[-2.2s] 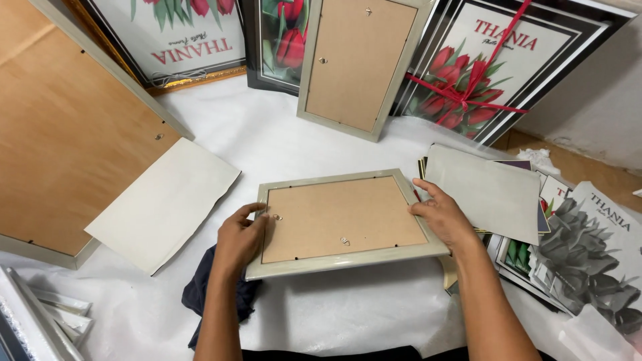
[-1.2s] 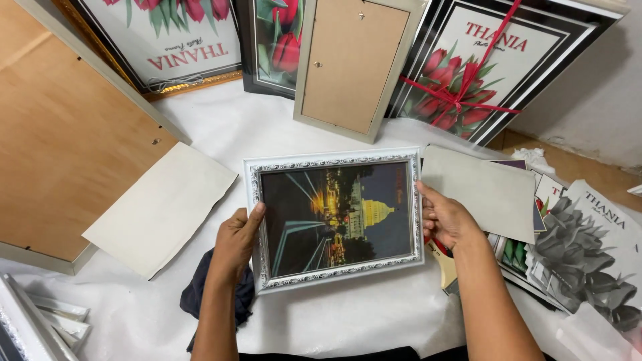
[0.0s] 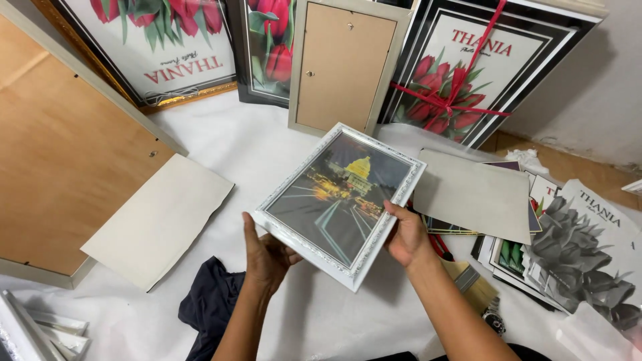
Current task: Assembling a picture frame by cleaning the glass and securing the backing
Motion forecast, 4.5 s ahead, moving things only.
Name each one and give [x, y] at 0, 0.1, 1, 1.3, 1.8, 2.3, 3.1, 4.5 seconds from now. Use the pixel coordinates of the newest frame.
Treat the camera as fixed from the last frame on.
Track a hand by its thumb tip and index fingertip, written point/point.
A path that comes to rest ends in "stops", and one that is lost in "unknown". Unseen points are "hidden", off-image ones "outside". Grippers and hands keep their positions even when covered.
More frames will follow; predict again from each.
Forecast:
white ornate picture frame with night capitol photo: [341, 201] [344, 201] [296, 207] [291, 188] [332, 188] [324, 227] [314, 239] [313, 230]
wide paintbrush with orange-tipped handle: [459, 275] [459, 275] [459, 275] [459, 275] [459, 275] [459, 275] hidden [368, 243]
left hand: [241, 212]/[293, 222] [232, 209]/[283, 217] [248, 202]/[255, 212] [255, 212]/[259, 214] [269, 255]/[276, 224] [251, 224]/[256, 217] [262, 226]/[256, 222] [274, 213]/[262, 210]
right hand: [390, 202]/[384, 199] [396, 204]/[389, 201] [394, 187]/[402, 202] [370, 197]/[351, 205] [412, 194]/[397, 197] [400, 202]/[388, 208] [416, 239]/[416, 231] [380, 186]/[380, 182]

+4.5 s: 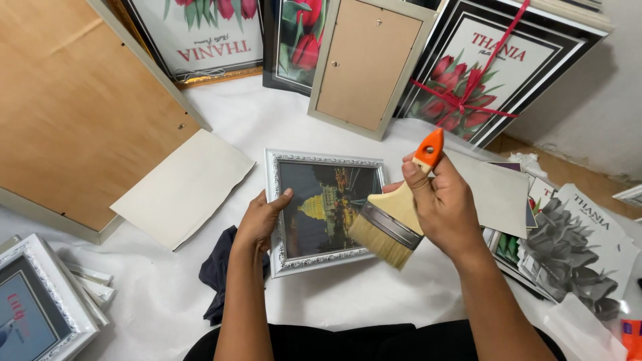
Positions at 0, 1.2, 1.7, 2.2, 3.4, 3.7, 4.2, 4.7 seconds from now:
white ornate picture frame with night capitol photo: [329, 209] [332, 212] [342, 218] [335, 219] [274, 168] stops
wide paintbrush with orange-tipped handle: [397, 209] [357, 189] [335, 185] [425, 161] [378, 228] stops
dark navy cloth: [221, 271] [221, 271] [221, 271] [221, 271] [221, 271] [221, 271] [217, 267] [354, 248]
left hand: [296, 189]/[281, 187] [282, 187]/[283, 188] [292, 184]/[300, 197] [290, 200]/[288, 195] [230, 174]/[226, 175] [234, 173]/[237, 171] [241, 173]/[245, 170] [246, 164]/[242, 171]
right hand: [405, 165]/[403, 163] [368, 202]/[365, 197] [348, 209]/[346, 199] [436, 172]/[440, 168] [350, 244]/[348, 242] [295, 292]/[275, 284] [283, 285]/[273, 282] [339, 277]/[346, 242]

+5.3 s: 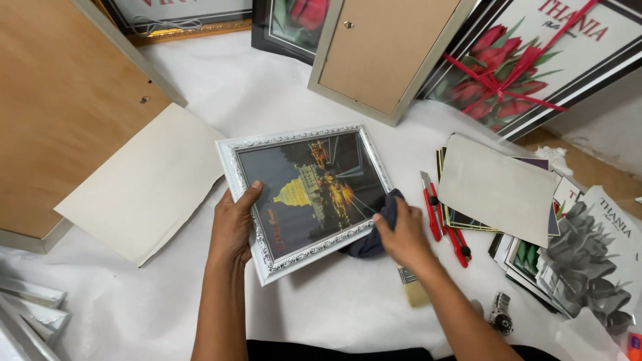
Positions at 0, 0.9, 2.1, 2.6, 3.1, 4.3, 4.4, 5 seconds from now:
white ornate picture frame with night capitol photo: [309, 198] [295, 195] [323, 231] [336, 231] [342, 231] [357, 248] [356, 245] [317, 221]
dark navy cloth: [376, 233] [421, 286] [372, 253] [322, 220] [343, 195] [434, 182] [451, 181] [418, 225]
left hand: [258, 183]/[252, 186] [226, 189]/[223, 191] [277, 207]/[273, 204] [274, 193]/[289, 203] [300, 205]/[308, 211] [314, 240]/[312, 245] [310, 239]/[306, 241] [263, 212]/[265, 204]
right hand: [374, 219]/[393, 200] [396, 249]/[389, 245] [364, 265]/[367, 259] [321, 245]/[317, 212] [343, 220]/[355, 195] [436, 197]/[431, 177] [449, 196]/[444, 179] [407, 215]/[401, 201]

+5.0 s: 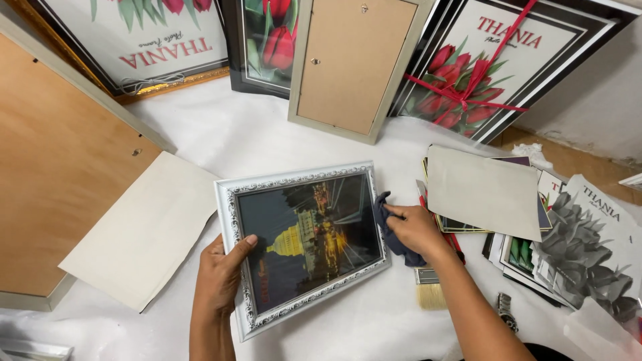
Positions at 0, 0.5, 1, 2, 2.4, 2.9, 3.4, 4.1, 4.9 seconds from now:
white ornate picture frame with night capitol photo: [306, 241] [307, 235] [314, 233] [318, 237] [309, 235] [314, 229] [308, 235] [319, 236] [344, 254]
dark navy cloth: [395, 231] [292, 284] [287, 270] [354, 202] [342, 219] [277, 302] [390, 274] [399, 244] [328, 220]
left hand: [252, 240]/[254, 232] [258, 229]/[263, 227] [228, 230]/[265, 260] [277, 231]/[279, 226] [258, 213]/[260, 225] [255, 212]/[260, 226] [247, 216]/[250, 223] [261, 223]/[260, 229] [296, 279]/[303, 276]
right hand: [393, 223]/[386, 210] [289, 319]/[280, 280] [297, 291]/[267, 274] [342, 225]/[345, 195] [336, 239]/[334, 212] [287, 336]/[264, 320] [383, 267]/[379, 270] [405, 223]/[403, 217] [320, 273]/[315, 231]

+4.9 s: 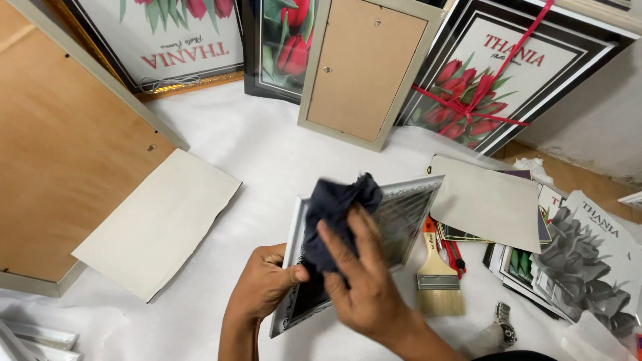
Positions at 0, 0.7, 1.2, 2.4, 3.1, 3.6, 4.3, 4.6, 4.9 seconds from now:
white ornate picture frame with night capitol photo: [351, 251] [328, 240] [321, 235] [315, 229] [311, 225] [313, 226] stops
dark navy cloth: [338, 216] [388, 215] [377, 226] [326, 249] [302, 259] [326, 249] [292, 266] stops
left hand: [305, 271]/[310, 270] [294, 223]/[289, 239] [277, 219]/[280, 223] [268, 210]/[267, 224] [267, 208]/[271, 219] [264, 210]/[266, 218] [264, 213]/[275, 214] stops
right hand: [328, 266]/[326, 225] [370, 227]/[382, 207] [362, 235]/[377, 213] [317, 297]/[323, 229] [277, 308]/[300, 236] [313, 292]/[322, 224] [265, 338]/[283, 256] [260, 358]/[291, 252] [260, 347]/[289, 253]

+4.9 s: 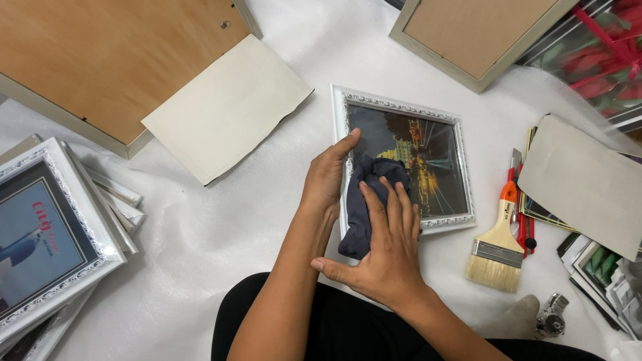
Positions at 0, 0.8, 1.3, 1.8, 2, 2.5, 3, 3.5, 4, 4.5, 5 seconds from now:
white ornate picture frame with night capitol photo: [403, 162] [404, 163] [407, 162] [440, 174] [450, 179] [421, 176] [413, 166] [404, 166] [405, 168] [406, 168] [434, 169]
dark navy cloth: [368, 201] [368, 200] [370, 195] [419, 180] [417, 172] [453, 189] [415, 189] [379, 190] [376, 192] [375, 193] [433, 181]
left hand: [356, 136]/[358, 142] [355, 136]/[357, 142] [360, 134]/[366, 138] [398, 166]/[388, 174] [399, 174]/[388, 177] [384, 164]/[376, 164] [362, 155]/[357, 152] [356, 141]/[354, 143] [350, 135]/[357, 143] [354, 136]/[359, 145] [397, 164]/[385, 160]
right hand: [314, 266]/[363, 186] [318, 258]/[362, 186] [326, 253]/[362, 180] [384, 199]/[415, 157] [383, 199]/[405, 158] [440, 173]/[465, 149] [382, 194]/[410, 165] [348, 218]/[361, 180] [346, 223]/[360, 184] [348, 224]/[359, 185] [404, 186]/[440, 152]

